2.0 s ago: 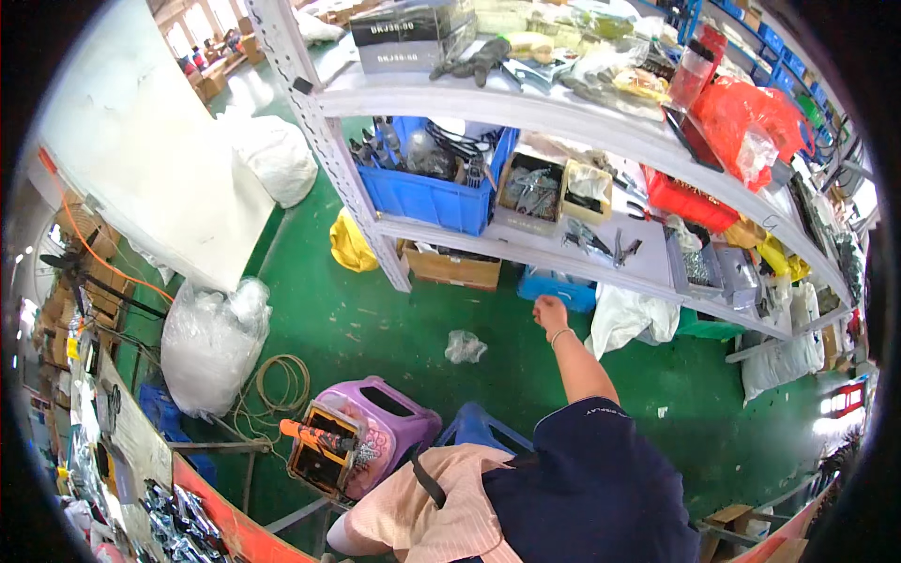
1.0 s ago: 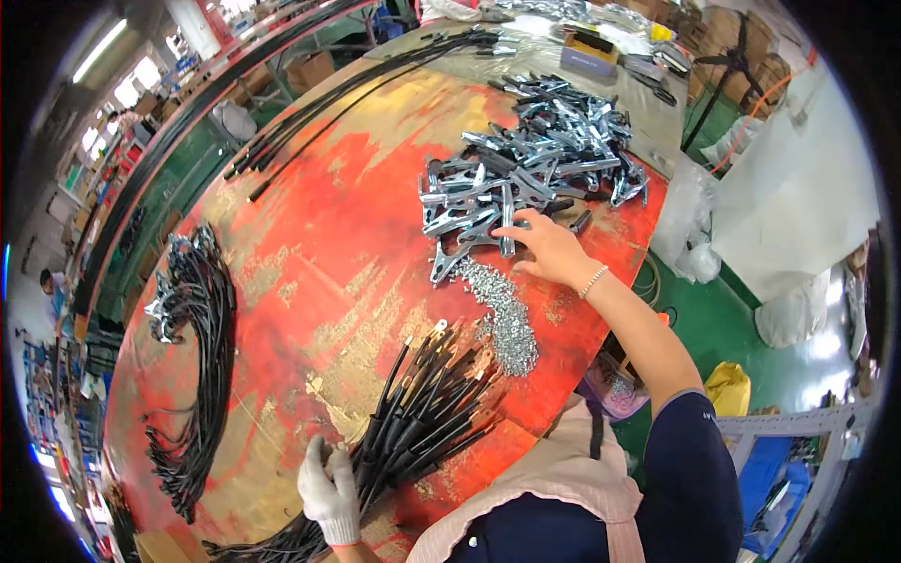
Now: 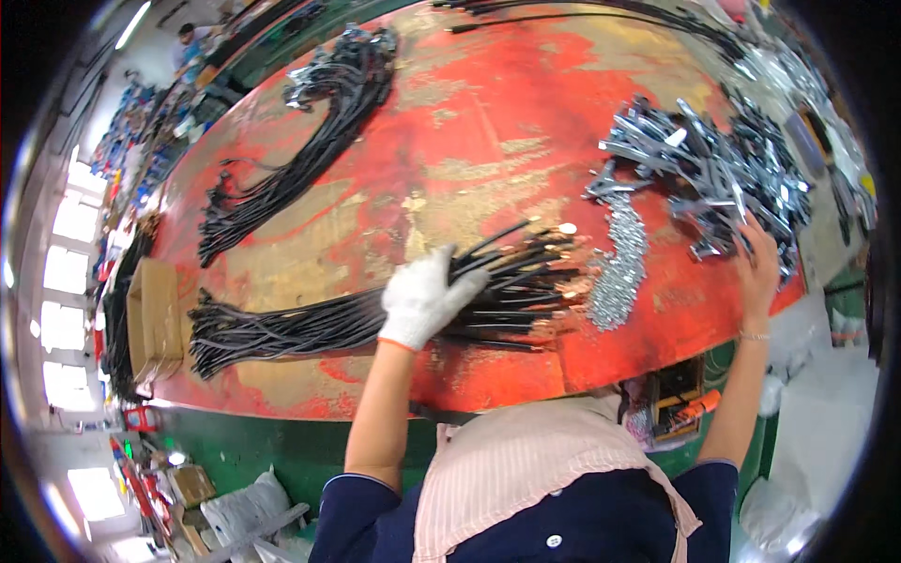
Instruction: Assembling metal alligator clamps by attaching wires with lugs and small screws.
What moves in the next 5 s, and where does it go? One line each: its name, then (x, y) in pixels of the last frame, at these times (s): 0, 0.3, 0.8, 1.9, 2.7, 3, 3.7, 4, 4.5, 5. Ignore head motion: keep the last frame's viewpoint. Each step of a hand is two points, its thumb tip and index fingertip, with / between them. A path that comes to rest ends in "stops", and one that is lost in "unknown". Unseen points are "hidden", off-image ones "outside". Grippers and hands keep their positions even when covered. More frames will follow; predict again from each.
metal alligator clamp with black grip: hidden (736, 214) (755, 250) (663, 266) (639, 254) (620, 240) (617, 239) (617, 238) (618, 246) (528, 164)
black cable with copper lug: hidden hidden hidden (464, 271) (425, 268) (428, 269) (432, 268) (434, 265) (433, 264) (418, 269)
left hand: (481, 277)/(449, 255) (489, 312)/(470, 282) (465, 326)/(454, 284) (542, 217)/(545, 229) (553, 229)/(556, 244) (556, 250)/(551, 263) (553, 252)/(548, 261) (555, 249)/(552, 262) (555, 248)/(560, 244) (525, 189)/(537, 203)
right hand: (740, 242)/(742, 224) (745, 254)/(748, 238) (765, 289)/(769, 276) (701, 274)/(685, 251) (664, 251)/(659, 236) (622, 242)/(627, 217) (615, 242)/(626, 221) (618, 241)/(626, 220) (620, 237)/(615, 217) (602, 204)/(594, 187)

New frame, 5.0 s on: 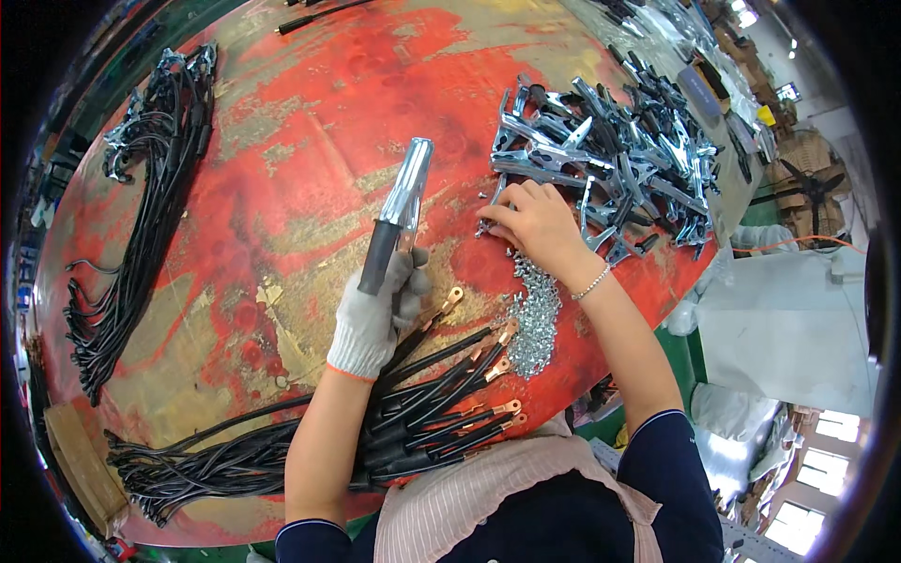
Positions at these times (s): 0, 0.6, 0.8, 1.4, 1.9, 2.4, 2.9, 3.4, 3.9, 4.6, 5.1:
metal alligator clamp with black grip: (398, 211) (455, 241) (507, 257) (539, 284) (548, 307) (405, 227) (451, 247) (498, 250) stops
black cable with copper lug: (307, 400) (318, 397) (320, 393) (322, 392) (331, 385) (314, 396) (322, 394) stops
left hand: (402, 251)/(420, 260) (426, 282)/(438, 277) (445, 296)/(450, 284) (458, 317)/(462, 305) (464, 326)/(471, 281) (412, 275)/(427, 261) (440, 290)/(449, 273) (445, 308)/(448, 273) stops
right hand: (497, 230)/(485, 212) (489, 236)/(484, 230) (494, 241)/(492, 231) (486, 288)/(481, 285) (519, 279)/(490, 298) (561, 355)/(563, 345) (565, 339)/(570, 330) (463, 292)/(470, 277) stops

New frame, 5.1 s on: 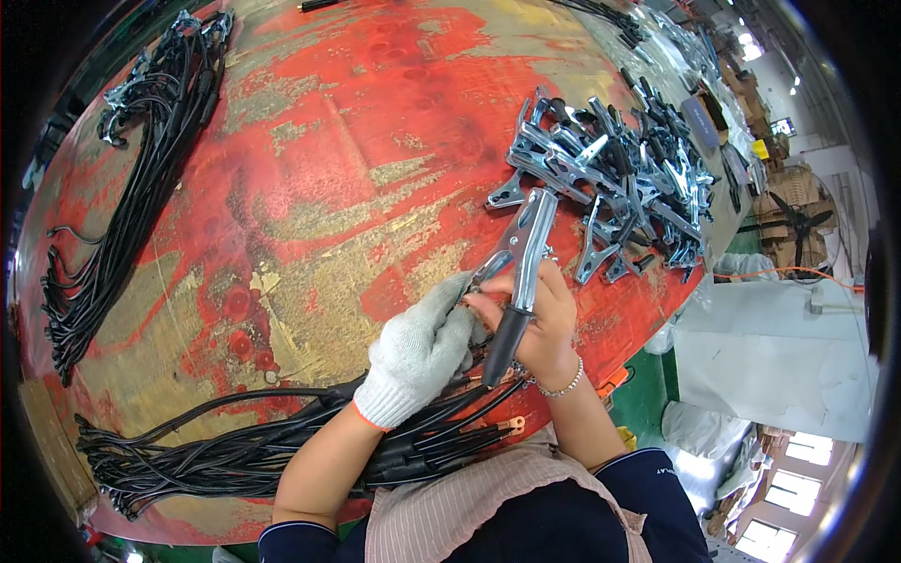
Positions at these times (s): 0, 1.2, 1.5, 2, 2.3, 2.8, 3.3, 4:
metal alligator clamp with black grip: (522, 260) (438, 135) (408, 142) stops
metal alligator clamp with black grip: (591, 253) (595, 244) (633, 240) (580, 295) (567, 283) (566, 299) (566, 304) (564, 310)
black cable with copper lug: (324, 393) (250, 371) (300, 319) stops
black cable with copper lug: hidden hidden hidden (311, 409) (318, 404) (325, 399) stops
left hand: (462, 313)/(465, 279) (398, 180)/(381, 167) (394, 210)/(370, 174) (412, 306)/(407, 301) (450, 303)/(446, 299) (470, 321)/(451, 325) (471, 315)/(452, 320) (461, 321)/(449, 325)
right hand: (476, 302)/(485, 283) (598, 272)/(578, 256) (626, 276)/(625, 254) (615, 274)/(589, 260) (594, 276)/(579, 253) (580, 302)/(561, 270) (571, 310)/(559, 272) (569, 313)/(560, 277)

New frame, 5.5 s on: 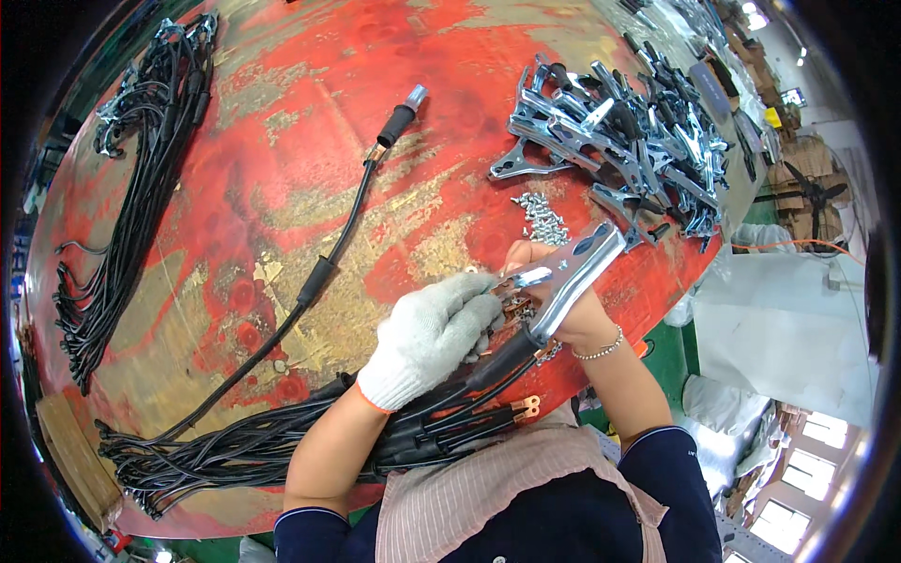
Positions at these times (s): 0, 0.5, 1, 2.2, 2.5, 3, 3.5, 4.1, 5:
metal alligator clamp with black grip: (566, 277) (567, 277) (459, 225) (524, 242) (528, 240) (525, 240) (500, 211) (408, 152) (408, 152)
metal alligator clamp with black grip: hidden hidden hidden hidden hidden hidden hidden (630, 130) (608, 271)
black cable with copper lug: (335, 391) (336, 390) (331, 401) (345, 387) (346, 385) (345, 388) (324, 399) (309, 362) (309, 362)
black cable with copper lug: hidden hidden hidden hidden hidden hidden hidden (396, 356) (342, 380)
left hand: (488, 304)/(494, 291) (482, 305)/(492, 262) (452, 269)/(462, 254) (472, 296)/(477, 268) (471, 295)/(477, 266) (469, 296)/(475, 267) (447, 269)/(447, 232) (427, 267)/(404, 251) (454, 274)/(443, 266)
right hand: (513, 273)/(511, 278) (576, 273)/(569, 262) (569, 341)/(570, 332) (485, 288)/(489, 267) (480, 291)/(488, 266) (496, 306)/(499, 278) (565, 214)/(579, 179) (628, 136)/(635, 122) (662, 235)/(652, 220)

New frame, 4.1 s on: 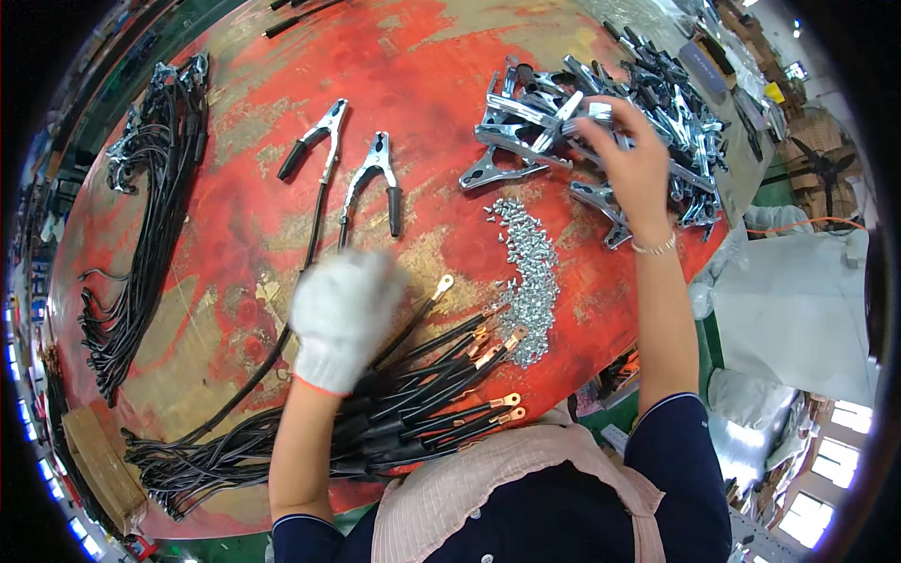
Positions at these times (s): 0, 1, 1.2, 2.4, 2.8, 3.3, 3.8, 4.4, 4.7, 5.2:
metal alligator clamp with black grip: (591, 118) (587, 268) (537, 275) (517, 295) (521, 295) (446, 245) (521, 278) (530, 289) (479, 268) (404, 238)
black cable with copper lug: (377, 362) (329, 385) (323, 397) (322, 399) (329, 390) (317, 395) (328, 394) (330, 393) (330, 398) (320, 402)
left hand: (402, 278)/(381, 264) (428, 283)/(421, 276) (444, 301)/(447, 298) (465, 317)/(455, 328) (461, 309)/(464, 294) (429, 276)/(437, 268) (458, 312)/(461, 297) (462, 322)/(462, 294) (434, 297)/(432, 260) (415, 282)/(422, 259)
right hand: (589, 124)/(597, 109) (642, 224)/(629, 210) (592, 220)/(588, 208) (540, 258)/(528, 229) (541, 238)/(517, 199) (494, 210)/(500, 202) (486, 285)/(479, 267) (497, 287)/(491, 290) (558, 288)/(551, 276) (557, 327)/(560, 318)

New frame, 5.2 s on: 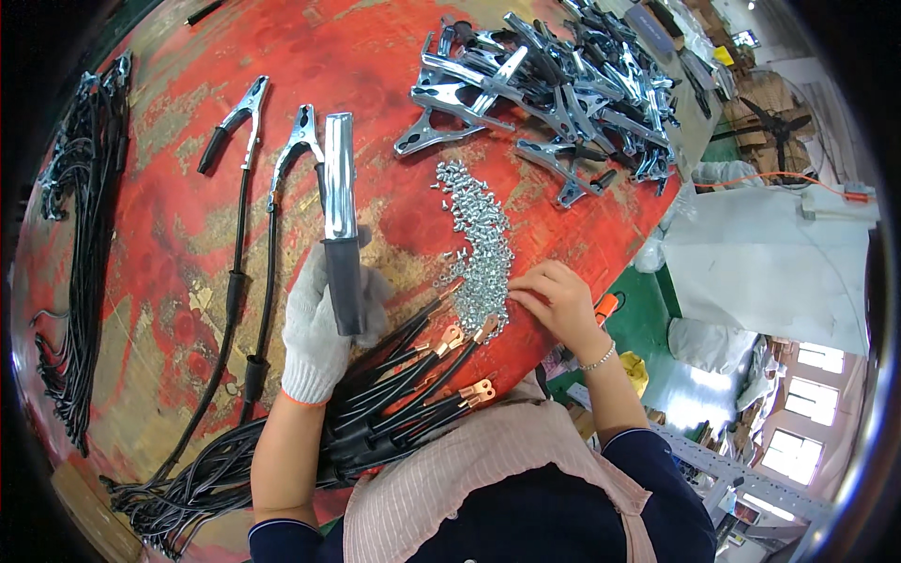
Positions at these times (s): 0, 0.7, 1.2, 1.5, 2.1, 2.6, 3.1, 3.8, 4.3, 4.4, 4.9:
metal alligator clamp with black grip: (339, 218) (419, 231) (430, 227) (430, 227) (431, 228) (431, 227) (433, 228) (429, 228) (350, 194) (302, 150) (283, 153)
metal alligator clamp with black grip: (563, 170) (563, 170) (563, 170) (563, 170) (563, 170) (563, 170) (563, 170) (563, 170) (563, 170) (558, 159) (621, 182)
black cable with copper lug: (275, 419) (285, 406) (283, 404) (286, 404) (285, 404) (285, 404) (284, 402) (284, 404) (262, 420) (239, 405) (274, 361)
left hand: (356, 266)/(361, 239) (390, 290)/(389, 258) (392, 293)/(389, 256) (393, 292)/(390, 256) (393, 293)/(389, 255) (392, 293)/(389, 255) (392, 291)/(390, 259) (390, 293)/(386, 257) (328, 259)/(318, 220) (283, 221)/(268, 190) (385, 312)/(376, 288)
right hand: (516, 297)/(518, 286) (424, 276)/(421, 262) (406, 275)/(403, 256) (400, 280)/(402, 260) (405, 280)/(400, 259) (402, 277)/(403, 258) (401, 282)/(404, 261) (433, 293)/(421, 272) (532, 182)/(537, 152) (546, 173)/(552, 141) (626, 166)/(612, 153)

